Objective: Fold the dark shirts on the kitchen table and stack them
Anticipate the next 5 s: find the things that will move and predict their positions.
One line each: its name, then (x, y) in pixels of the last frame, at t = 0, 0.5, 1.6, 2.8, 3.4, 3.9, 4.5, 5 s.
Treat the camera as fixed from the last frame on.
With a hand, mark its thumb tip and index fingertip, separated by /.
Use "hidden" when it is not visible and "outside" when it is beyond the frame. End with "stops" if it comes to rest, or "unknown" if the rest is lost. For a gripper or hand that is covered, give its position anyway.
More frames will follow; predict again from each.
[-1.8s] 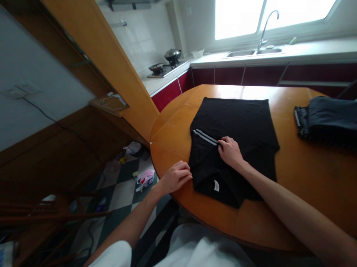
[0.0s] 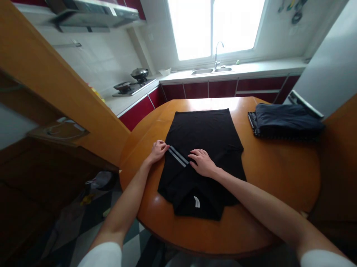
left hand: (169, 145)/(167, 150) (158, 145)/(160, 145) (164, 187)/(160, 170) (157, 200)/(166, 193) (180, 143)/(182, 138) (190, 157)/(191, 146) (178, 177)/(182, 165) (166, 182)/(173, 180)
right hand: (190, 162)/(187, 157) (191, 162)/(188, 158) (191, 164)/(187, 159) (198, 152)/(191, 148) (242, 139)/(236, 134) (220, 150)/(218, 142) (217, 153)/(217, 145) (217, 153)/(217, 145)

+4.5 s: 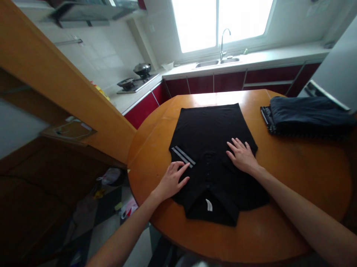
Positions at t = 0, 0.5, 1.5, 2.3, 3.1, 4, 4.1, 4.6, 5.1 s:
left hand: (188, 177)/(191, 164) (175, 183)/(183, 180) (167, 191)/(165, 180) (163, 183)/(168, 183) (189, 149)/(187, 142) (186, 147)/(186, 140) (187, 147)/(186, 140) (171, 167)/(174, 157) (176, 187)/(179, 173)
right hand: (227, 151)/(226, 143) (227, 151)/(227, 143) (229, 151)/(228, 143) (231, 149)/(228, 143) (269, 136)/(259, 127) (240, 146)/(243, 138) (240, 146)/(244, 137) (239, 146)/(242, 139) (244, 143)/(243, 136)

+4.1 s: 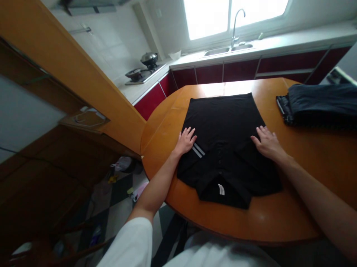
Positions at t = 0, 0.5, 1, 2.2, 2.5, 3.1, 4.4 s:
left hand: (196, 136)/(195, 130) (182, 154)/(184, 145) (186, 172)/(190, 160) (206, 146)/(204, 136) (200, 139)/(196, 129) (199, 139)/(191, 130) (210, 152)/(213, 141)
right hand: (252, 136)/(256, 127) (250, 136)/(253, 130) (256, 133)/(255, 126) (241, 141)/(241, 131) (248, 137)/(253, 128) (266, 130)/(267, 123) (243, 140)/(247, 130)

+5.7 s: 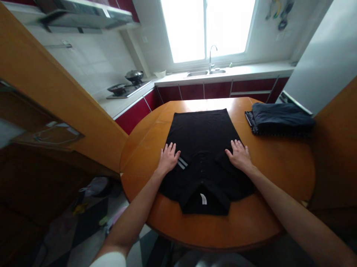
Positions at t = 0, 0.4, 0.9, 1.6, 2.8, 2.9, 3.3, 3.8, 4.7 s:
left hand: (180, 151)/(177, 143) (180, 153)/(175, 145) (177, 178)/(179, 165) (185, 209)/(194, 192) (189, 180)/(192, 170) (198, 188)/(201, 172) (209, 204)/(209, 178) (189, 197)/(186, 177) (204, 179)/(209, 166)
right hand: (227, 149)/(232, 141) (227, 149)/(232, 141) (214, 179)/(207, 165) (228, 208)/(215, 197) (222, 174)/(220, 168) (219, 180)/(214, 169) (209, 198)/(207, 178) (222, 198)/(221, 177) (210, 184)/(206, 168)

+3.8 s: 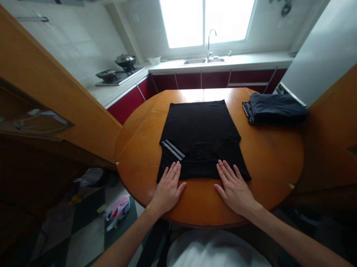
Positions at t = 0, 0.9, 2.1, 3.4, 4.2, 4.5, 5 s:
left hand: (185, 183)/(183, 164) (200, 166)/(206, 155) (201, 160)/(206, 148) (202, 158)/(206, 147) (203, 158)/(206, 147) (204, 164)/(206, 150) (163, 180)/(183, 173)
right hand: (217, 183)/(217, 164) (206, 170)/(202, 156) (206, 162)/(203, 151) (206, 159)/(204, 149) (206, 159)/(204, 149) (208, 162)/(205, 150) (234, 177)/(218, 166)

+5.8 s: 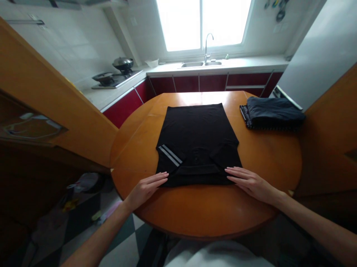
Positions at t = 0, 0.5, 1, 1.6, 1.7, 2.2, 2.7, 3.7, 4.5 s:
black polo shirt: (197, 144) (197, 144) (197, 154) (197, 141) (197, 140) (196, 137) stops
left hand: (158, 184)/(169, 181) (158, 185)/(167, 182) (156, 193)/(163, 192) (165, 148)/(165, 150) (167, 144)/(167, 146) (168, 136)/(168, 136) (168, 134)/(168, 134) (175, 143)/(173, 135) (159, 162)/(166, 158)
right hand: (238, 182)/(226, 180) (239, 183)/(228, 181) (246, 191)/(235, 190) (228, 141)/(228, 143) (225, 138)/(226, 140) (222, 132)/(223, 133) (222, 128)/(223, 129) (214, 138)/(217, 130) (236, 156)/(230, 155)

